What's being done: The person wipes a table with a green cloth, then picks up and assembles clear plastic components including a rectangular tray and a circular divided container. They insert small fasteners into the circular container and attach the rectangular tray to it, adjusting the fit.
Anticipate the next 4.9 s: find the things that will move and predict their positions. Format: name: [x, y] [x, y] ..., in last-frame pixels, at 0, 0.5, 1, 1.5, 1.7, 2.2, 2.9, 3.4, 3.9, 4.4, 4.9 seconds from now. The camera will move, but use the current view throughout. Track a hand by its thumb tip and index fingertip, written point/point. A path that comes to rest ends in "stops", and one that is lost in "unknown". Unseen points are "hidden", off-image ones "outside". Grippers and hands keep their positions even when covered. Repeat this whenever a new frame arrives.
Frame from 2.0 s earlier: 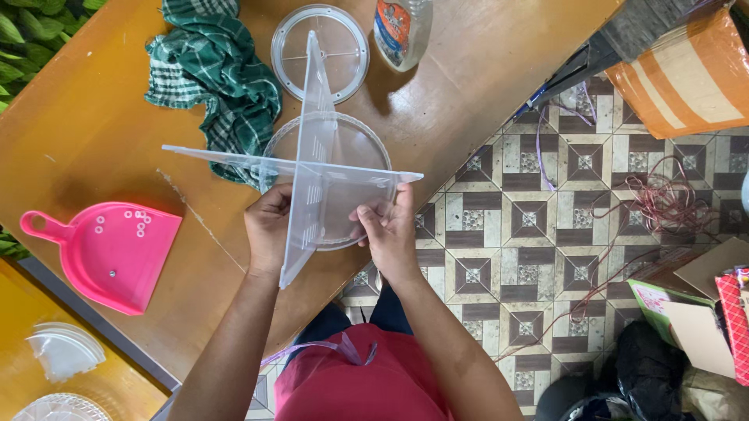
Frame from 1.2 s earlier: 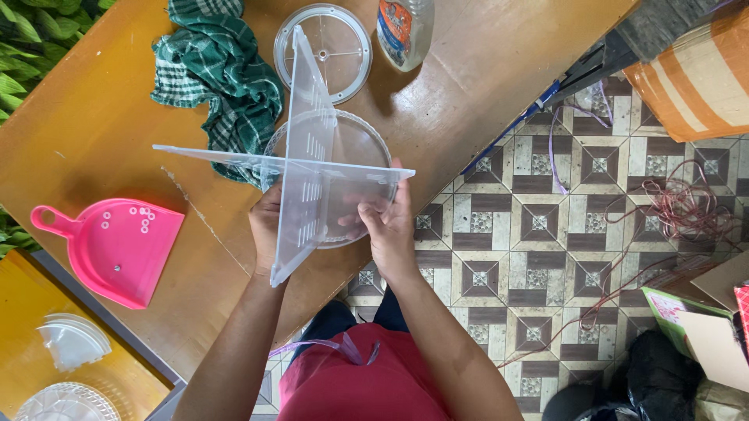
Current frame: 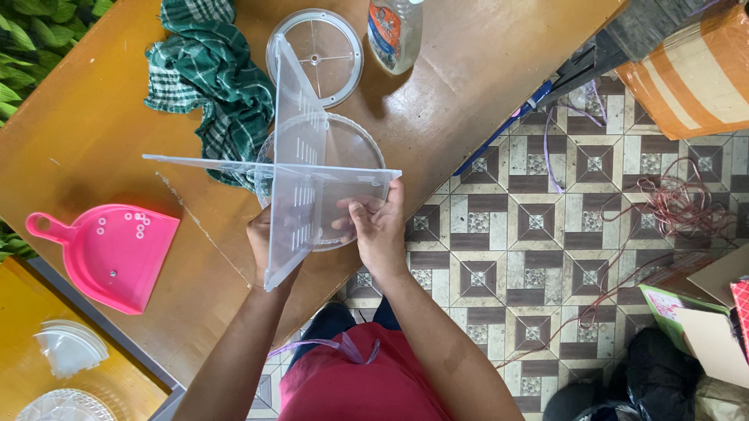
clear cross-divider stand with round base: [304, 175] [304, 179] [332, 153] stops
round clear spoked tray: [66, 408] [66, 408] [66, 408] [66, 408] [66, 408] [66, 408] [66, 408] [66, 408] [66, 408] [66, 408] outside
clear quarter-circle shelf: [73, 347] [73, 347] [73, 347] [73, 347] [73, 347] [73, 347] [75, 340] [99, 322] [344, 292] [194, 405] [131, 395]
clear quarter-circle shelf: hidden hidden hidden hidden hidden hidden hidden [90, 362] [90, 362] [90, 362] [61, 370]
clear quarter-circle shelf: hidden hidden hidden hidden hidden hidden hidden [90, 361] [90, 361] [90, 361] [57, 368]
left hand: [302, 214]/[302, 197] [307, 214]/[309, 201] [286, 235]/[290, 234] [182, 316]/[187, 312] [168, 337]/[173, 334] [89, 366]/[89, 368] [94, 345]/[89, 348] [139, 358]/[134, 361] [238, 249]/[214, 224] [49, 419]/[45, 415] outside
right hand: [351, 198]/[371, 180] [351, 204]/[369, 186] [375, 206]/[422, 177] [298, 286]/[305, 272] [236, 302]/[230, 296] [158, 342]/[159, 335] [162, 339]/[163, 331] [199, 361]/[197, 336] [370, 291]/[363, 288] [185, 369]/[189, 376] [98, 369]/[114, 339]

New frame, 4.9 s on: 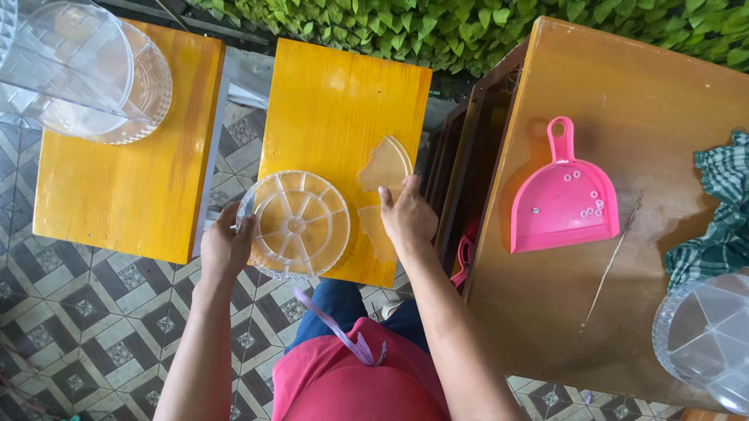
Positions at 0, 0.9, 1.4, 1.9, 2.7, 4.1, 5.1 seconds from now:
round clear spoked tray: [294, 225] [379, 143] [581, 266] [583, 306] [598, 333] outside outside
clear quarter-circle shelf: [376, 230] [498, 316] [555, 389] outside outside [606, 312] [631, 392]
clear quarter-circle shelf: [386, 167] [543, 242] [614, 364] [680, 411] stops
clear quarter-circle shelf: [389, 165] [545, 242] [617, 366] [679, 413] stops
left hand: [255, 219]/[237, 203] [342, 156]/[332, 123] [555, 248]/[573, 217] [555, 280]/[564, 244] [546, 281]/[562, 245] [504, 289]/[553, 266] outside
right hand: [382, 188]/[408, 182] [541, 272]/[533, 284] [602, 371]/[608, 382] outside/[604, 362] [572, 375]/[573, 359] [686, 300]/[709, 302] outside

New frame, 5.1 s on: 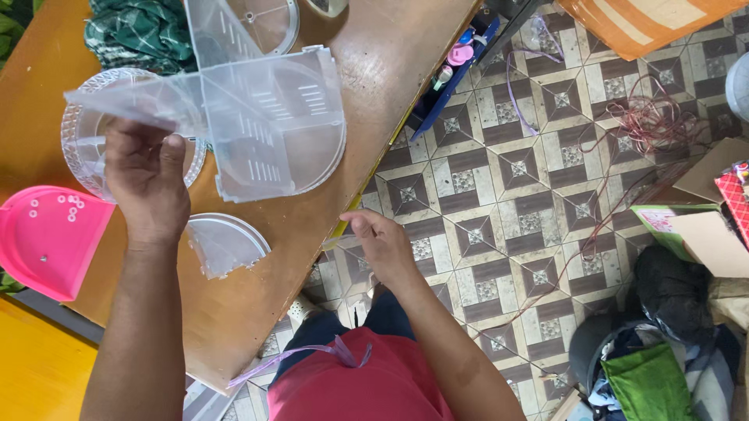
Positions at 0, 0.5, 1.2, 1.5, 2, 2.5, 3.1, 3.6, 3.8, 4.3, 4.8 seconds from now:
clear cross-divider stand with round base: [258, 115] [278, 129] [283, 131] [274, 137] [281, 127] [286, 124] [280, 120] [277, 119] [277, 118] [274, 118] [300, 126]
clear quarter-circle shelf: [281, 230] [329, 225] [341, 184] [326, 184] [328, 175] [331, 175] [328, 171] [320, 172] [318, 171] [316, 172] [329, 170]
left hand: [178, 136]/[152, 117] [234, 194]/[224, 201] [288, 211]/[286, 204] [288, 222]/[279, 208] [292, 213]/[288, 206] [294, 217]/[292, 206] [291, 215]/[290, 206] [290, 215]/[288, 205] [288, 214]/[287, 207] [283, 221]/[282, 204] [80, 235]/[76, 230]
right hand: [349, 220]/[343, 219] [356, 217]/[354, 215] [359, 181]/[365, 181] [345, 189]/[352, 188] [349, 173]/[355, 171] [353, 169]/[357, 167] [349, 164]/[355, 159] [332, 164]/[345, 158] [316, 180]/[333, 167] [318, 181]/[328, 172] [256, 247]/[260, 253]

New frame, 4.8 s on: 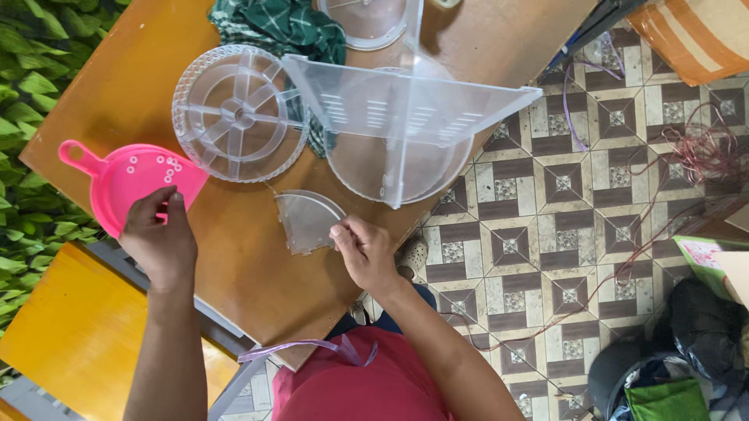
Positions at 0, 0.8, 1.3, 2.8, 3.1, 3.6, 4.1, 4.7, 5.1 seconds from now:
clear cross-divider stand with round base: [400, 117] [400, 117] [390, 112] [383, 109] [381, 108] [398, 113] [390, 116] [394, 101] [398, 97]
clear quarter-circle shelf: [431, 161] [431, 161] [420, 165] [416, 162] [414, 161] [427, 162] [417, 167] hidden hidden
left hand: [176, 195]/[174, 189] [210, 176]/[205, 176] [366, 146]/[367, 140] [373, 157]/[375, 147] [371, 145]/[373, 145] [333, 190]/[332, 183] [310, 119]/[307, 88] [341, 184]/[335, 170] [333, 200]/[331, 179]
right hand: [336, 227]/[336, 234] [456, 174]/[486, 162] [421, 160]/[456, 126] [423, 155]/[457, 121] [421, 157]/[458, 121] [445, 192]/[478, 168] [383, 214]/[427, 175] [455, 153]/[461, 131] [443, 151]/[440, 142]

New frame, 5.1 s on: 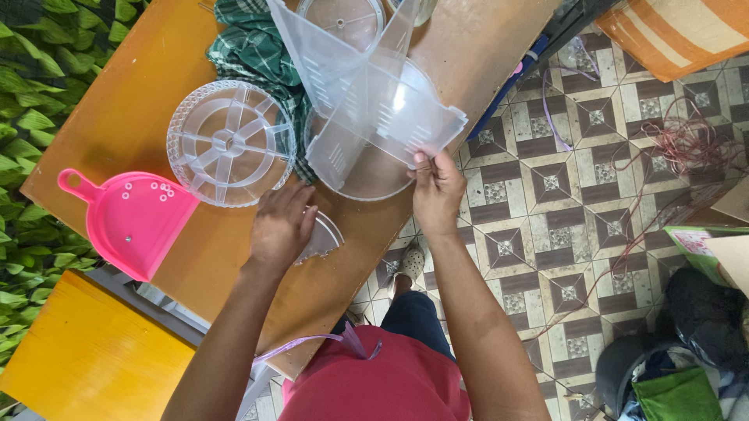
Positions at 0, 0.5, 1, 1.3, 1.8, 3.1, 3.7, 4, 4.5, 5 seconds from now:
clear cross-divider stand with round base: [370, 105] [416, 120] [372, 132] [351, 131] [344, 125] [344, 125] [344, 125] [344, 125] [348, 124] [351, 144]
round clear spoked tray: [231, 143] [231, 143] [226, 123] [214, 133] stops
clear quarter-circle shelf: [320, 236] [320, 236] [320, 236] [320, 236] [320, 236] [295, 238] [292, 238] [306, 240] [388, 215] [393, 196]
left hand: [314, 207]/[310, 187] [312, 150]/[319, 119] [272, 176]/[261, 159] [254, 193]/[246, 184] [234, 224]/[225, 216] [265, 224]/[259, 224] [251, 241]/[243, 234] [273, 242]/[268, 238] [321, 220]/[295, 215] [347, 224]/[338, 220]
right hand: [416, 154]/[413, 145] [462, 164]/[457, 152] [422, 168]/[417, 164] [403, 167]/[398, 162] [342, 239]/[340, 233] [323, 233]/[329, 219] [325, 232]/[318, 215] [344, 236]/[332, 216] [405, 224]/[408, 220] [385, 212]/[401, 197]

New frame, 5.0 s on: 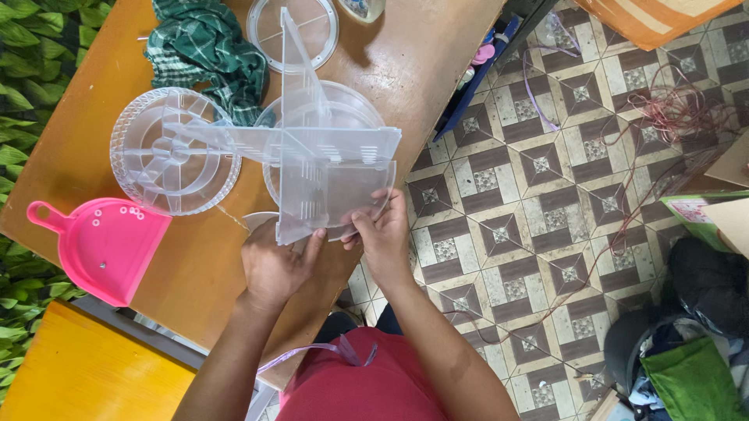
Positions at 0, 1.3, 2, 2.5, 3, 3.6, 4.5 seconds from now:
clear cross-divider stand with round base: [307, 150] [317, 146] [328, 145] [328, 145] [308, 156] [303, 148] [301, 150]
left hand: [318, 229]/[309, 226] [297, 247]/[311, 215] [266, 264]/[209, 242] [282, 256]/[277, 251] [286, 187]/[286, 183] [306, 179]/[308, 165] [285, 173]/[302, 164]
right hand: [357, 213]/[373, 197] [371, 210]/[370, 200] [278, 260]/[273, 256] [294, 254]/[289, 254] [385, 185]/[421, 156] [364, 174]/[376, 158] [361, 174]/[373, 158]

